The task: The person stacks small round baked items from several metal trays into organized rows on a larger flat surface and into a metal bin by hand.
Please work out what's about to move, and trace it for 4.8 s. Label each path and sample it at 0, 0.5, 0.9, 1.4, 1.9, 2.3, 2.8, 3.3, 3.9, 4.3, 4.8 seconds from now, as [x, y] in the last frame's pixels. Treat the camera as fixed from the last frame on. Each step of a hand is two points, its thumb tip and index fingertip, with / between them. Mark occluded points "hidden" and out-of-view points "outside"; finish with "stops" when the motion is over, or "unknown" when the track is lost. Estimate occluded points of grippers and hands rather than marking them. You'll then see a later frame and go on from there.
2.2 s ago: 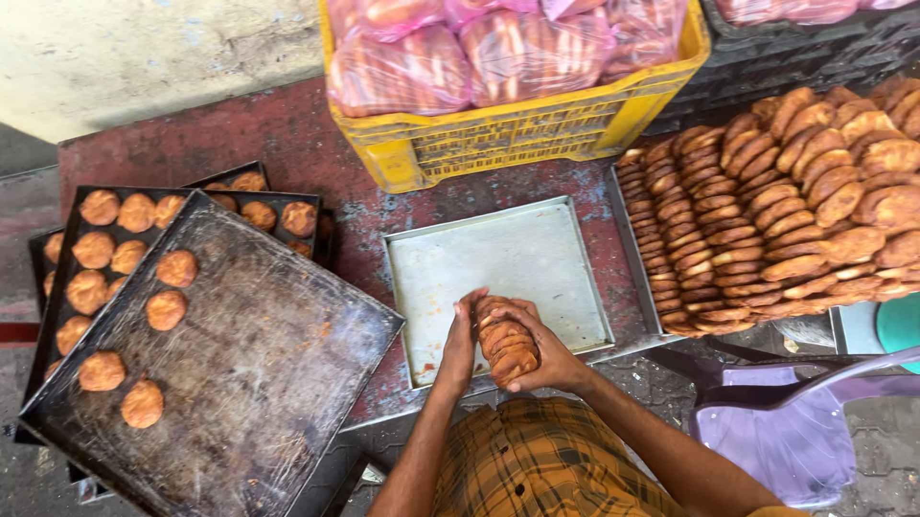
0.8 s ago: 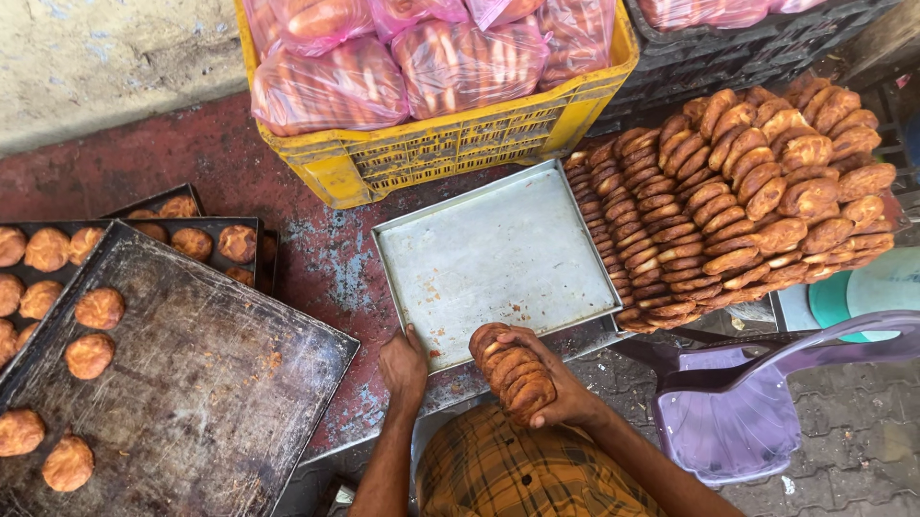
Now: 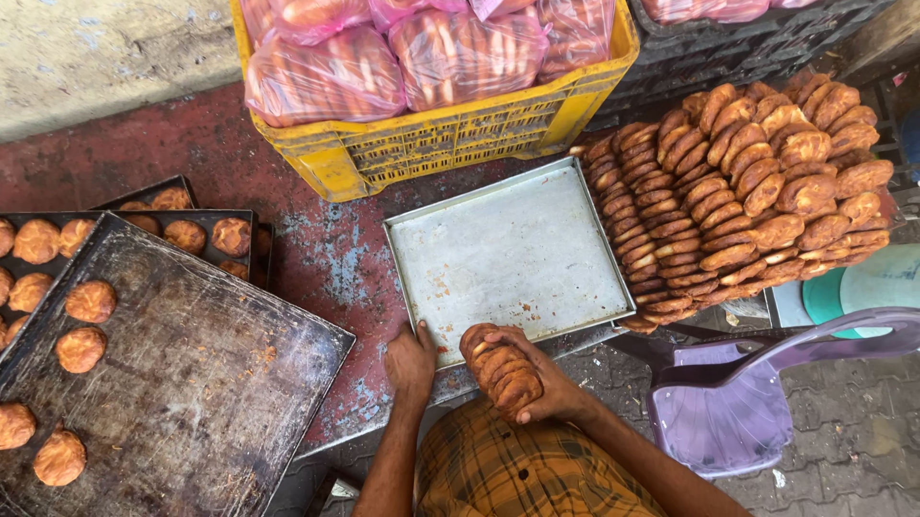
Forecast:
stack of round baked buns: [502, 369] [493, 326] [420, 266] [421, 265] [419, 263] [402, 251] stops
small stack of four buns: hidden hidden hidden hidden hidden hidden hidden [58, 430] [81, 406] [198, 383] [317, 355]
left hand: [421, 324]/[415, 336] [418, 328]/[402, 328] [436, 301]/[399, 270] [433, 295]/[402, 262] [433, 297]/[397, 261] [428, 312]/[388, 278] [119, 435]/[66, 451] [69, 424]/[41, 433] [103, 399]/[72, 395] [168, 369]/[178, 354] [253, 350]/[279, 329]
right hand: [518, 423]/[489, 339] [481, 373]/[476, 302] [430, 305]/[405, 251] [436, 301]/[437, 248] [435, 303]/[442, 253] [440, 306]/[450, 251] [199, 331]/[184, 307] [144, 338]/[148, 321] [170, 405]/[158, 378] [199, 395]/[187, 367] [325, 373]/[313, 332]

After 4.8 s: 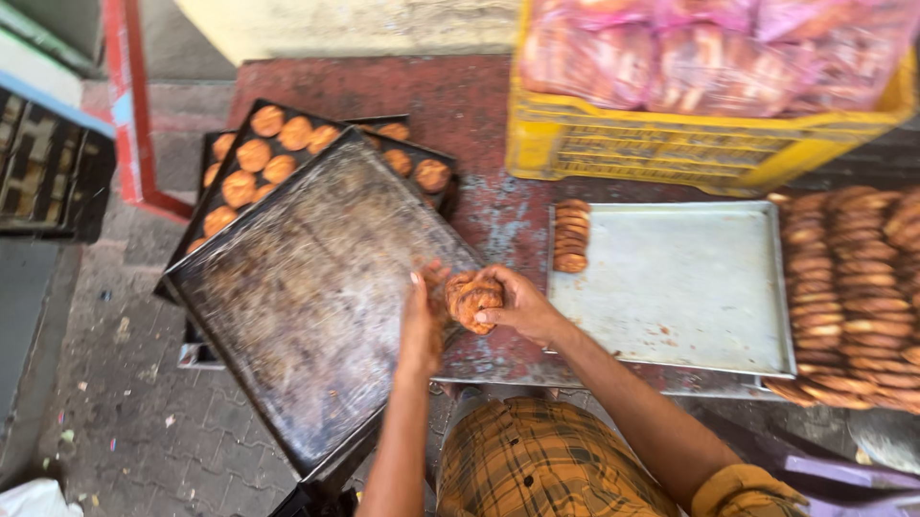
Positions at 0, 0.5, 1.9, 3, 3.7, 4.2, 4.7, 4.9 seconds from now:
scratched square baking tray: [328, 294] [328, 294] [328, 294] [305, 319] outside outside stops
small stack of four buns: [474, 300] [580, 311] [545, 277] stops
left hand: [422, 275]/[441, 267] [556, 287]/[585, 278] [556, 323]/[532, 284] [266, 516]/[271, 515] outside outside [347, 352]/[331, 347] [344, 342]/[326, 339]
right hand: [476, 319]/[472, 279] [574, 343]/[594, 281] [571, 317]/[605, 257] [462, 245]/[484, 253] outside [436, 400]/[444, 393] [360, 325]/[341, 300] [351, 323]/[329, 299]

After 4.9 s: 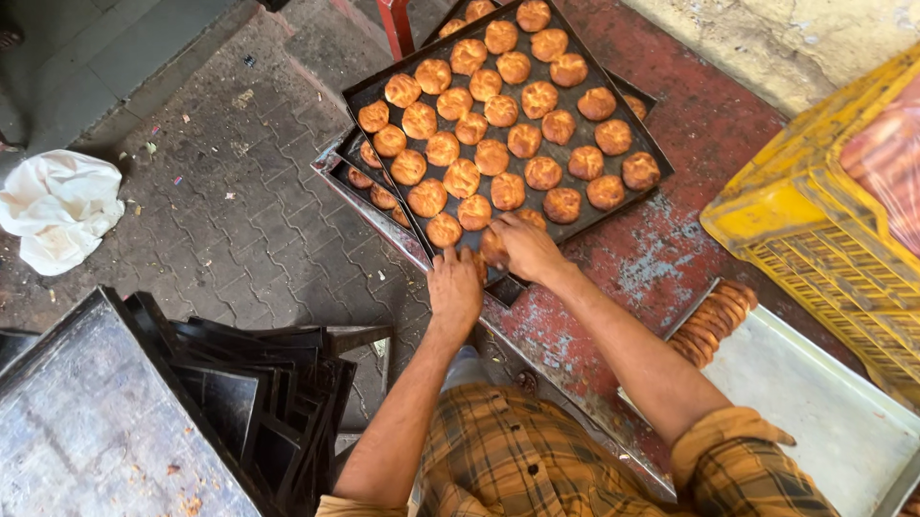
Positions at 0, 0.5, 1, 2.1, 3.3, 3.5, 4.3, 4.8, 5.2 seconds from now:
stack of round baked buns: [496, 244] [474, 221] [463, 202] [445, 175] [460, 215] [517, 230] [636, 389] [639, 388] [656, 388]
pair of round baked buns: hidden hidden hidden hidden hidden hidden hidden [611, 423] [668, 432]
left hand: [476, 266]/[464, 252] [465, 252]/[450, 233] [449, 233]/[427, 212] [440, 206]/[415, 157] [456, 186]/[464, 193] [512, 208]/[513, 211] [625, 358]/[628, 332] [604, 385]/[617, 358] [642, 401]/[659, 366]
right hand: [493, 258]/[493, 224] [481, 245]/[483, 218] [475, 234]/[469, 198] [471, 213]/[453, 155] [440, 279]/[472, 200] [481, 298]/[521, 226] [590, 416]/[641, 392] [587, 432]/[600, 411] [645, 447]/[662, 428]

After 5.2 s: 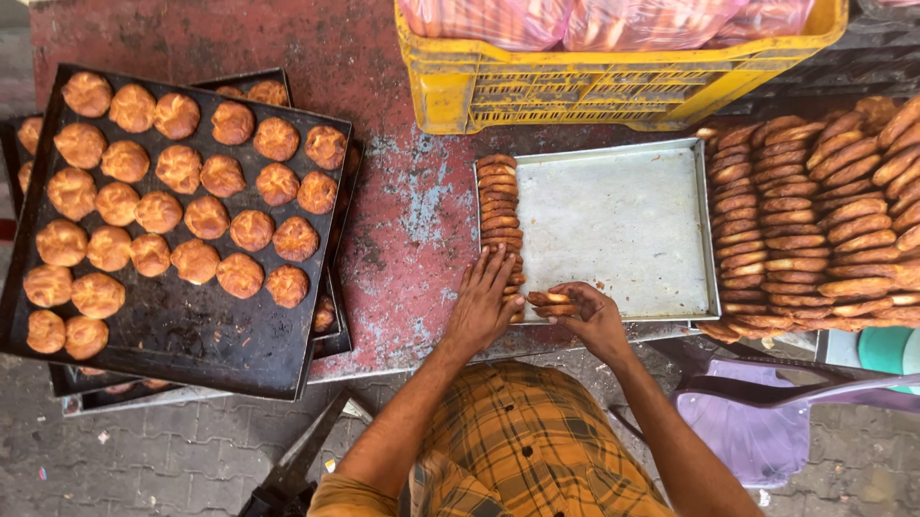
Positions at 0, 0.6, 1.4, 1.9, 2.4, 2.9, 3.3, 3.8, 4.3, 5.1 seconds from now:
pair of round baked buns: [552, 303] [550, 184] [538, 153] stops
stack of round baked buns: hidden hidden hidden [296, 301] [320, 298] [292, 292] [236, 272] [196, 270] [204, 284] [223, 330]
left hand: [522, 294]/[510, 254] [508, 296]/[495, 255] [453, 313]/[428, 284] [226, 326]/[192, 327] [101, 331]/[60, 327] [156, 348]/[143, 340] [145, 301]/[103, 280] [182, 323]/[129, 296] [186, 326]/[131, 311] [183, 313]/[204, 297]
right hand: [556, 317]/[555, 290] [545, 192]/[558, 168] [543, 178]/[574, 163] [325, 312]/[306, 291] [333, 308]/[321, 284] [310, 301]/[282, 273] [268, 292]/[235, 267] [218, 299]/[185, 249] [230, 309]/[195, 269] [259, 364]/[211, 292]

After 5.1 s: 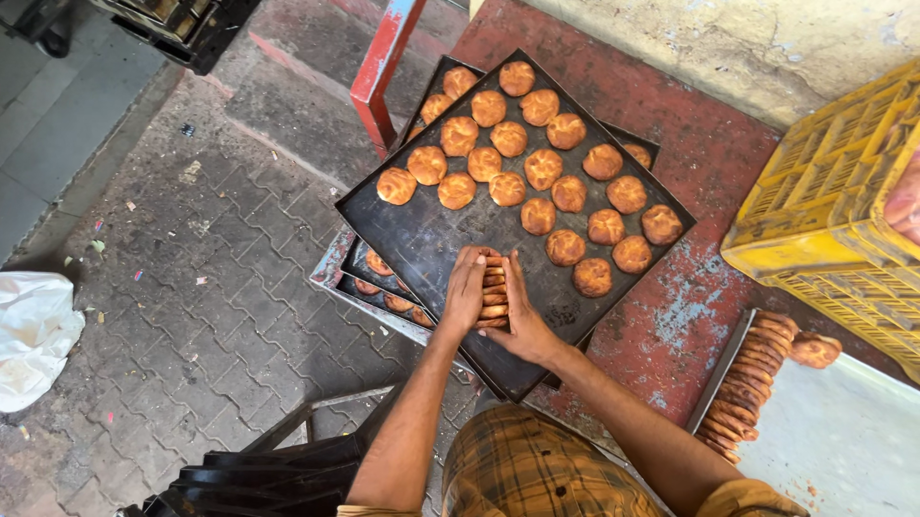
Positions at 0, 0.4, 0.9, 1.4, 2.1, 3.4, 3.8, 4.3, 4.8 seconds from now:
stack of round baked buns: [493, 292] [532, 303] [780, 449] [777, 375] [775, 377] [806, 354] stops
stack of round baked buns: hidden hidden hidden hidden hidden [489, 174] [465, 174] [468, 138] [484, 120]
left hand: [478, 258]/[492, 255] [524, 267]/[533, 263] [794, 413]/[795, 401] [800, 351]/[818, 319] [780, 420]/[798, 348] [412, 185]/[395, 156] [396, 188]/[385, 155] [446, 164]/[423, 130] [464, 191]/[452, 155]
right hand: [478, 332]/[507, 258] [510, 347]/[540, 267] [745, 470]/[806, 410] [734, 405]/[802, 365] [728, 403]/[802, 377] [479, 191]/[476, 167] [468, 189]/[470, 164] [481, 155]/[473, 121] [493, 137]/[493, 92]

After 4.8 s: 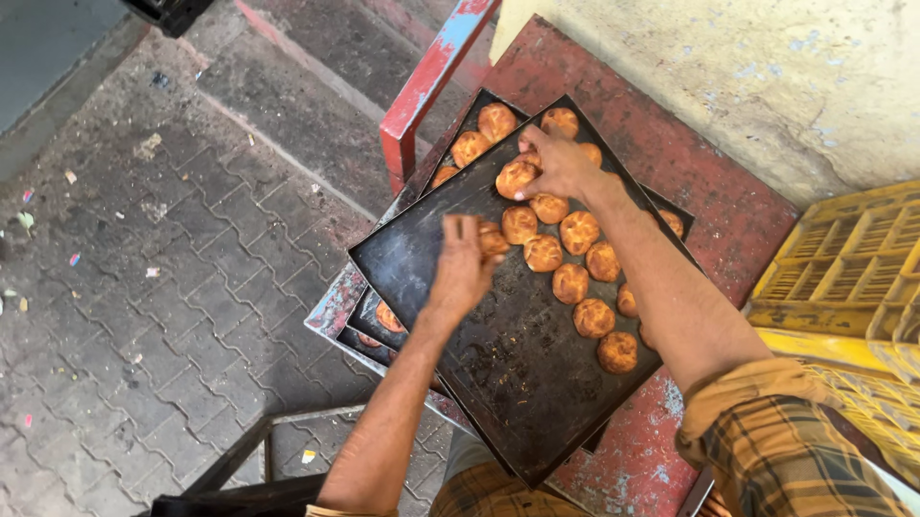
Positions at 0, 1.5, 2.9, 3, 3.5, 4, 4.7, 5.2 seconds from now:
stack of round baked buns: [517, 178] [534, 373] outside outside outside outside stops
handful of round baked buns: hidden hidden hidden hidden hidden hidden [602, 313] [579, 291]
handful of round baked buns: hidden hidden hidden hidden hidden hidden [614, 342] [625, 299]
left hand: [495, 261]/[486, 221] [520, 341]/[522, 321] [755, 510]/[769, 495] [750, 501]/[765, 482] outside/[760, 487] outside/[754, 480] [597, 321]/[608, 289] [582, 310]/[580, 272]
right hand: [525, 199]/[530, 151] [510, 407]/[563, 337] outside/[764, 494] outside/[767, 493] outside/[766, 488] outside/[787, 505] [614, 360]/[619, 328] [618, 335]/[623, 295]

